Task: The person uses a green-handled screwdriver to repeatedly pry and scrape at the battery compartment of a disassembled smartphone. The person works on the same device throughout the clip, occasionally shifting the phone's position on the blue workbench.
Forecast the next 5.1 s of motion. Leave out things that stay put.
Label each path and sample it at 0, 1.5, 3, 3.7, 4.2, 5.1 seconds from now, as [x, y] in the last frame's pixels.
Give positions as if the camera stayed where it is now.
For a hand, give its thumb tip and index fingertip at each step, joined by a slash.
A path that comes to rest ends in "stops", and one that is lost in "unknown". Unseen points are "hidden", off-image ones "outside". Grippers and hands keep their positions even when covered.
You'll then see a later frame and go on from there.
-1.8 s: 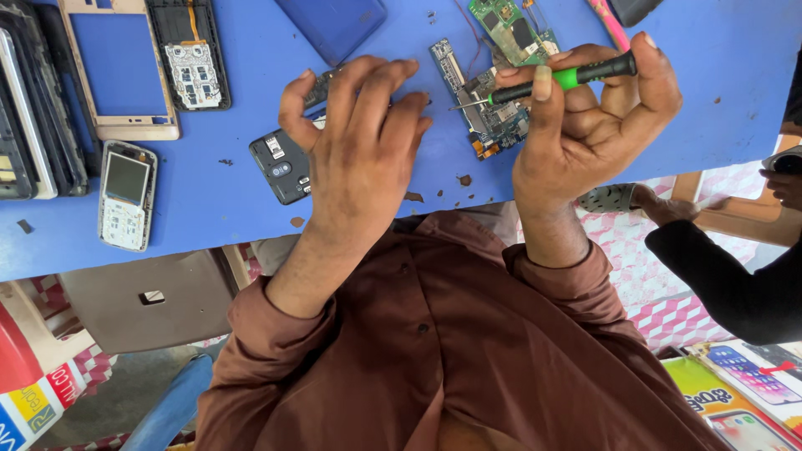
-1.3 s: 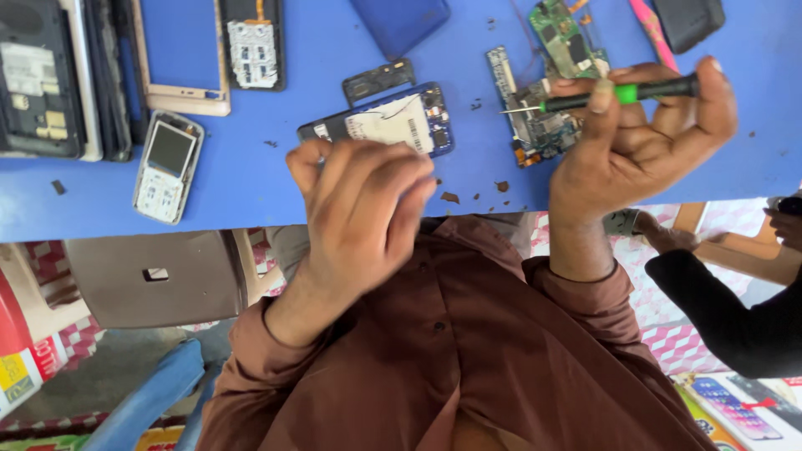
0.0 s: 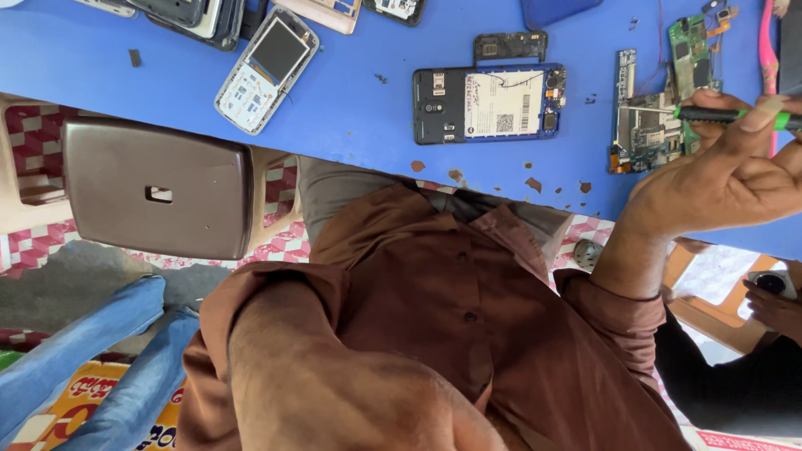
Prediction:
green and black screwdriver: [739, 118] [545, 59] [513, 97] [464, 83] [433, 100] [383, 109]
black smartphone with exposed white battery: [489, 104] [463, 85] [464, 79] [458, 83] [459, 88] [434, 100]
left hand: [451, 320]/[440, 270] [410, 153]/[382, 40] [407, 145]/[396, 43] [406, 147]/[393, 38] [408, 147]/[388, 45] [393, 145]/[365, 48]
right hand: [763, 111]/[725, 173] [526, 66]/[642, 9] [484, 117]/[598, 59] [444, 100]/[517, 45] [417, 118]/[453, 70] [372, 113]/[369, 84]

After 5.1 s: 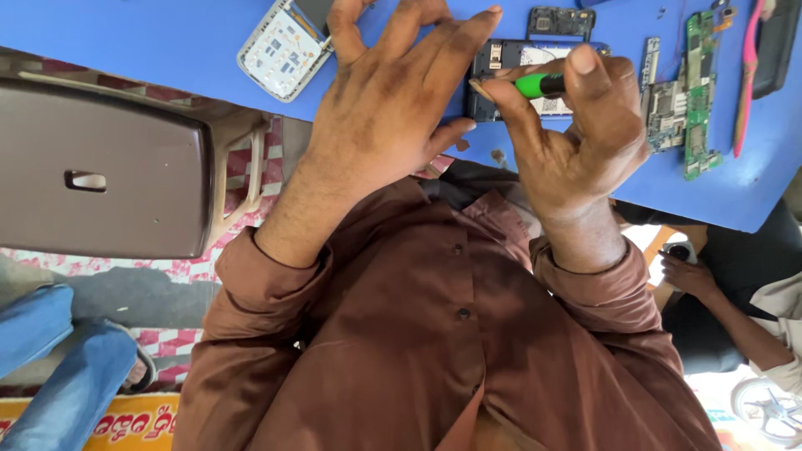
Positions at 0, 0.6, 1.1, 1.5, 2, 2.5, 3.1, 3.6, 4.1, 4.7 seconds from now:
green and black screwdriver: [534, 85] [516, 94] [524, 93] [543, 71] [541, 71] [536, 73] [532, 68] [522, 80] [536, 70] [551, 64]
left hand: [464, 125]/[486, 15] [458, 130]/[471, 17] [459, 124]/[470, 11] [458, 129]/[477, 7] [463, 123]/[482, 9] [460, 124]/[479, 9] [462, 127]/[478, 10] [463, 127]/[488, 8] [466, 125]/outside [470, 122]/[486, 2]
right hand: [478, 88]/[585, 55] [498, 96]/[558, 68] [504, 94]/[567, 60] [508, 83]/[604, 41] [509, 84]/[600, 48] [499, 99]/[583, 51] [511, 87]/[587, 39] [504, 93]/[552, 50] [525, 80]/[594, 27] [531, 77]/[612, 29]

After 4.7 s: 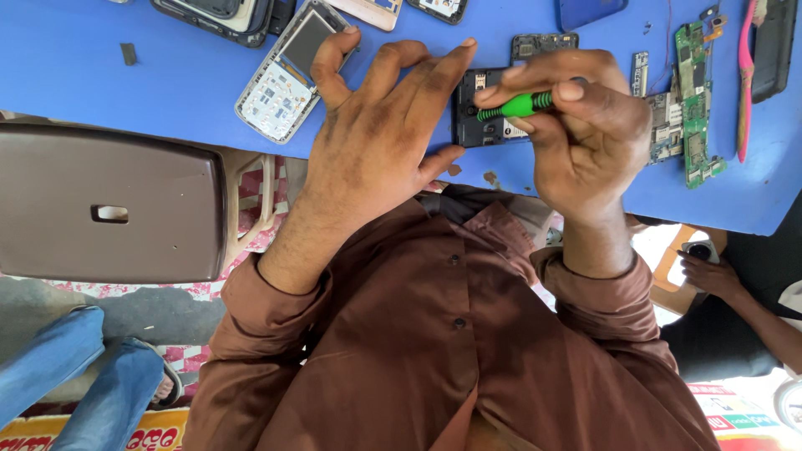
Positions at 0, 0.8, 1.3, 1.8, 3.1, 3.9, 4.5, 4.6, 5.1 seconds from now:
green and black screwdriver: [519, 106] [530, 103] [562, 97] [601, 98] [587, 86] [591, 83] stops
left hand: [457, 154]/[458, 51] [445, 129]/[447, 114] [441, 121]/[447, 119] [439, 121]/[449, 121] [464, 91]/[444, 91] [444, 115]/[449, 125] [475, 111]/[437, 124] [486, 113]/[440, 124] [479, 107]/[476, 95]
right hand: [505, 115]/[567, 79] [489, 127]/[584, 61] [540, 97]/[658, 49] [575, 99]/[697, 74] [566, 82]/[671, 53] stops

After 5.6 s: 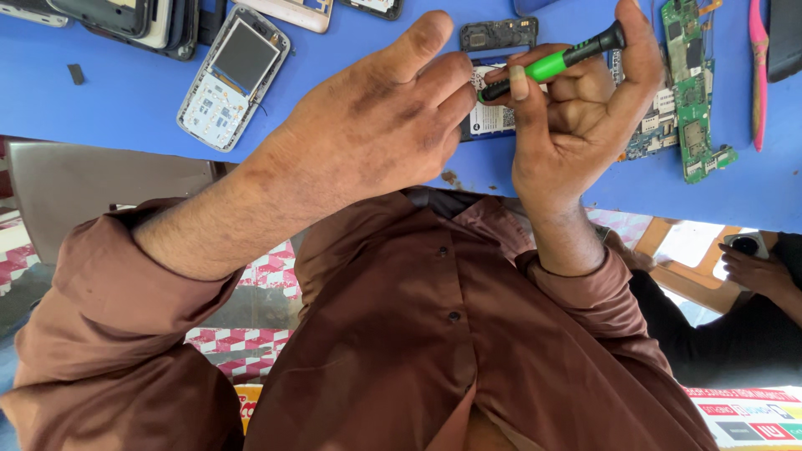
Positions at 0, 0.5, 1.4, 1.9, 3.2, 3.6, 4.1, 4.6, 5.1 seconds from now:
green and black screwdriver: [545, 68] [547, 66] [557, 81] [544, 130] [438, 157] [429, 169] [404, 185] [398, 189] [417, 167]
black smartphone with exposed white battery: [486, 99] [486, 99] [486, 99] [486, 99] [480, 105] [471, 112] stops
left hand: [422, 93]/[403, 97] [414, 92]/[387, 102] [325, 92]/[326, 82] [408, 174]/[414, 103] [392, 128]/[405, 106] [384, 135]/[399, 108] [381, 134]/[397, 114] [384, 132]/[399, 114] [378, 138]/[397, 108]
right hand: [522, 70]/[627, 32] [526, 66]/[632, 26] [537, 82]/[645, 45] [523, 124]/[646, 98] [415, 151]/[462, 127] [412, 152]/[450, 138] [420, 169]/[401, 171] [405, 187]/[398, 190] [412, 195]/[442, 160]

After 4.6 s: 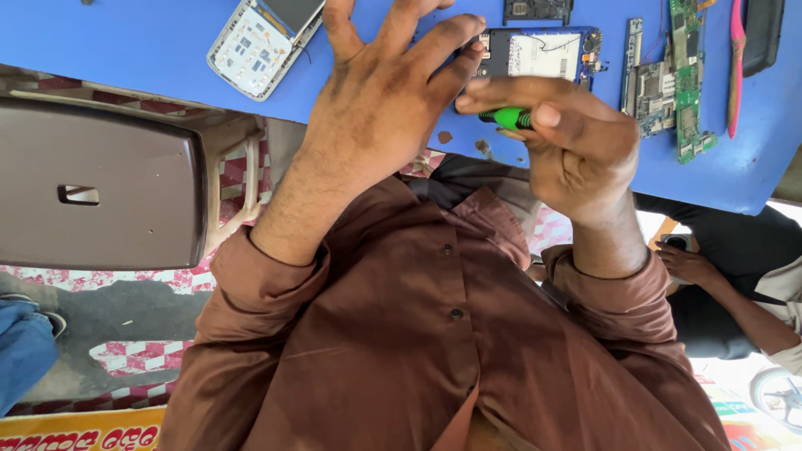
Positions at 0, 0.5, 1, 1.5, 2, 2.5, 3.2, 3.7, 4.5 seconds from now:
green and black screwdriver: [508, 118] [529, 95] [513, 106] [512, 108] [499, 110] [521, 98] [534, 103] [561, 97] [595, 59]
black smartphone with exposed white battery: [528, 70] [533, 66] [534, 67] [532, 66] [533, 64] [536, 60] [537, 59] [533, 59] [544, 52]
left hand: [453, 80]/[466, 64] [444, 87]/[466, 56] [445, 84]/[466, 58] [447, 80]/[466, 57] [452, 76]/[467, 54] [448, 122]/[448, 96] [462, 108]/[458, 107] [452, 102]/[447, 101] [445, 92]/[448, 88]
right hand: [494, 125]/[537, 104] [507, 131]/[573, 80] [517, 95]/[537, 85] [507, 102]/[538, 104] [488, 145]/[527, 104] [492, 127]/[558, 78] [511, 116]/[577, 85] [548, 107]/[644, 72] [594, 67]/[679, 28]

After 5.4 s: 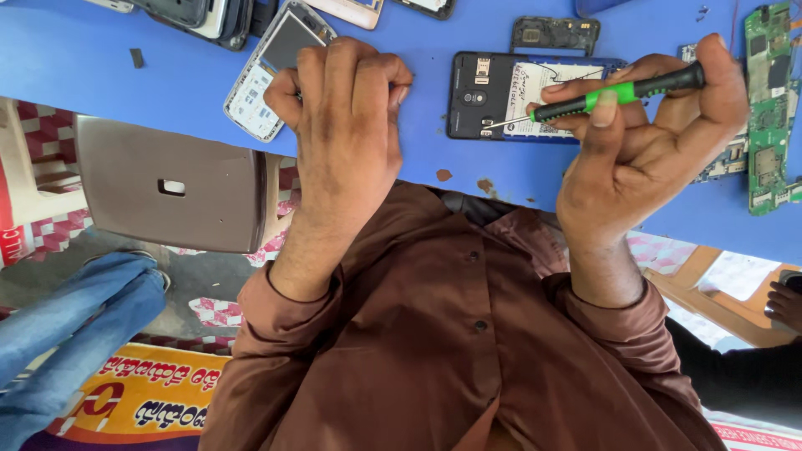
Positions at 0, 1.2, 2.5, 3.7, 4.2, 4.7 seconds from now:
green and black screwdriver: [608, 98] [582, 117] [514, 137] [489, 147] [497, 140] [510, 152]
black smartphone with exposed white battery: [535, 99] [521, 103] [523, 100] [520, 102] stops
left hand: [390, 89]/[397, 85] [448, 153]/[452, 71] [444, 149]/[450, 70] [446, 143]/[448, 72] [444, 147]/[445, 69] [445, 145]/[444, 67]
right hand: [602, 99]/[702, 66] [563, 112]/[688, 79] [481, 137]/[554, 111] [484, 171]/[509, 137] [475, 163]/[526, 129] [503, 155]/[535, 144]

